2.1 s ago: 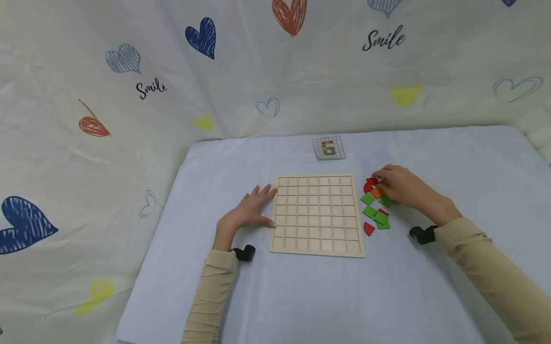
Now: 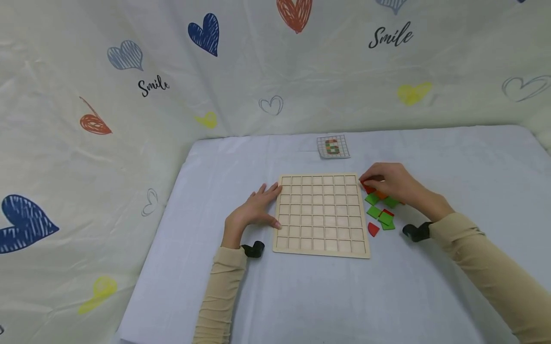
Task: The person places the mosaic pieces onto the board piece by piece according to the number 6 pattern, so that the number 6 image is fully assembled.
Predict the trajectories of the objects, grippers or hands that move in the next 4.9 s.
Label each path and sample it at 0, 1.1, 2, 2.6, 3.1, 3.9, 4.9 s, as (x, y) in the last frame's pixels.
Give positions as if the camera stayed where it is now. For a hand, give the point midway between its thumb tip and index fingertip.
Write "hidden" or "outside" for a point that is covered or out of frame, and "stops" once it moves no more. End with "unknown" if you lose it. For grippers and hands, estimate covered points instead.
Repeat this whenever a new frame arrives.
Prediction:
red quarter-circle mosaic piece: (366, 183) (333, 189) stops
right hand: (370, 184) (339, 189) (336, 189) (337, 191) (360, 185) (389, 196) (390, 196)

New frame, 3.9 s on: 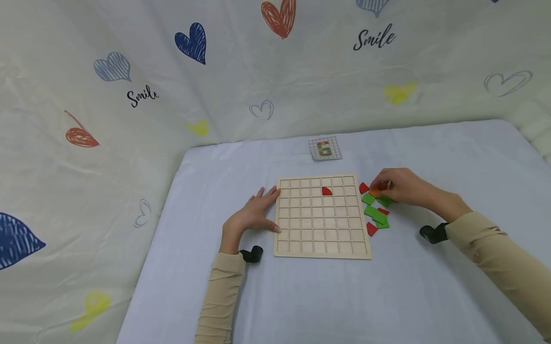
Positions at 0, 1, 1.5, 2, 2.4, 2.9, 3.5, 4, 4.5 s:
orange square mosaic piece: (375, 192) (376, 192) (378, 191) (372, 190) (364, 189) (350, 187) (334, 188) (324, 189) (317, 190)
right hand: (381, 195) (382, 195) (381, 193) (378, 189) (371, 188) (360, 187) (343, 187) (332, 188) (324, 191)

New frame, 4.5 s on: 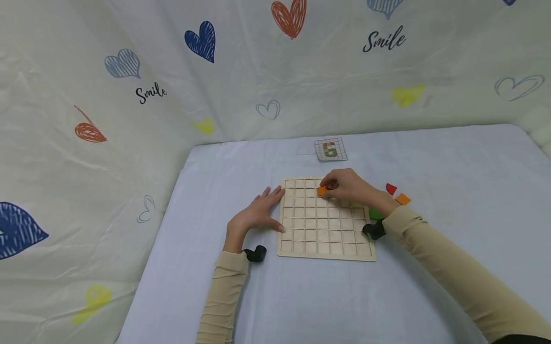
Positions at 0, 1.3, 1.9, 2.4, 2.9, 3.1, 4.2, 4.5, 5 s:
right hand: (330, 192) (346, 189) (363, 185) (381, 183) (380, 189) (380, 190) (380, 196) (379, 195) (372, 194)

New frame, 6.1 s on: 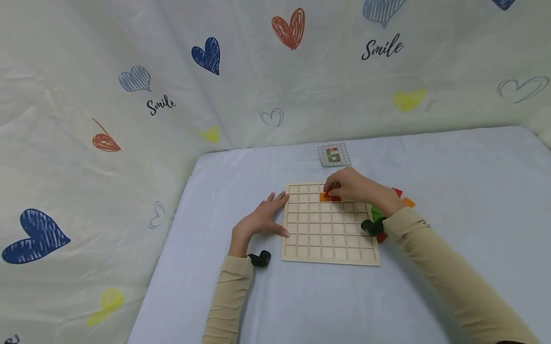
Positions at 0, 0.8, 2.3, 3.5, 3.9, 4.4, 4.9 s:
red quarter-circle mosaic piece: (328, 193) (312, 197) stops
right hand: (334, 194) (318, 197) (324, 192) (377, 199) (383, 203) (400, 197) (409, 197)

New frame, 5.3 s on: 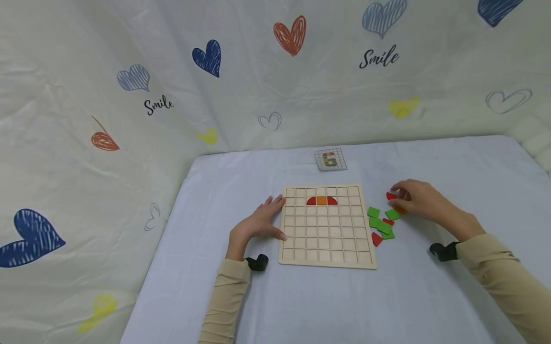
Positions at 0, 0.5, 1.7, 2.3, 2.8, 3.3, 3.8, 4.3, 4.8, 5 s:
green square mosaic piece: (393, 214) (392, 214) (385, 211) (368, 208) (351, 206) (332, 206) (322, 207) (316, 209) stops
right hand: (400, 199) (399, 206) (393, 211) (378, 209) (360, 208) (341, 207) (330, 209) (325, 211) stops

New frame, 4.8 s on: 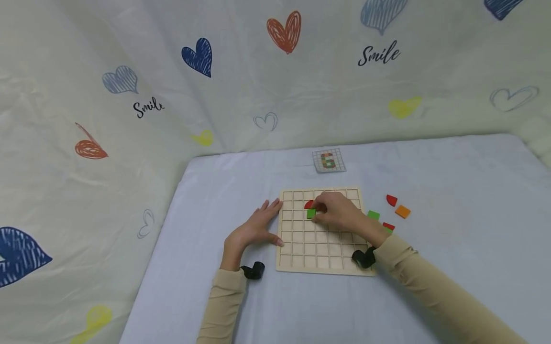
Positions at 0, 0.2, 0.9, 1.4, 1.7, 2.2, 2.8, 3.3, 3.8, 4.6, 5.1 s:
orange square mosaic piece: (403, 211) (403, 211) (403, 211) (403, 211) (403, 211) (403, 211) (403, 211) (403, 211) (402, 209) (393, 209) (375, 209)
right hand: (320, 216) (319, 217) (319, 216) (340, 209) (356, 209) (374, 212) (385, 214) (394, 212) (407, 210) (399, 209) (384, 210)

